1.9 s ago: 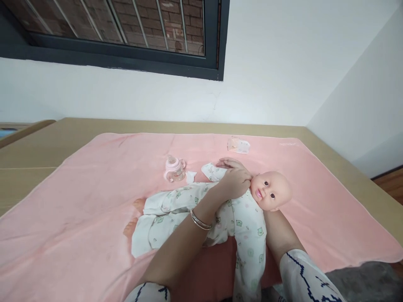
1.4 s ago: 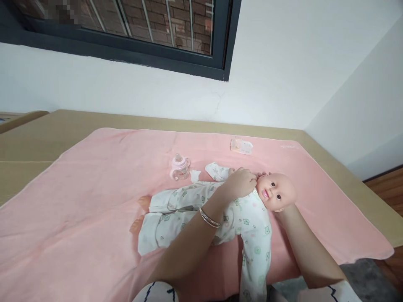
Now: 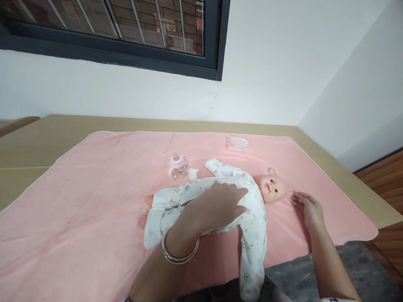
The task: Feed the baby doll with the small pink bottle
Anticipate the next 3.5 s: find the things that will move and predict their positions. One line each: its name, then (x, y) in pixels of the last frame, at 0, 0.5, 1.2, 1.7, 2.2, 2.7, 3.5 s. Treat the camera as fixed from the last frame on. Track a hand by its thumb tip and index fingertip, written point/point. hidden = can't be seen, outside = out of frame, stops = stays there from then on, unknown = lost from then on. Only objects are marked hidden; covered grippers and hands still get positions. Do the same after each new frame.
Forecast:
small pink bottle with handles: (178, 167) (178, 167) (178, 167) (178, 167) (180, 168) (212, 147) (253, 159)
clear bottle cap: (272, 171) (269, 170) (175, 149) (171, 155) hidden hidden (255, 152)
left hand: (245, 209)/(249, 199) (240, 206)/(243, 197) (235, 196)/(233, 192) (234, 194)/(230, 189) (235, 195)/(231, 189) (234, 194)/(229, 188) (224, 185)/(225, 177)
right hand: (299, 197)/(298, 194) (271, 170)/(269, 166) (176, 150)/(175, 143) (173, 150)/(169, 146) (179, 166)/(175, 163) (214, 148)/(213, 140) (255, 148)/(256, 140)

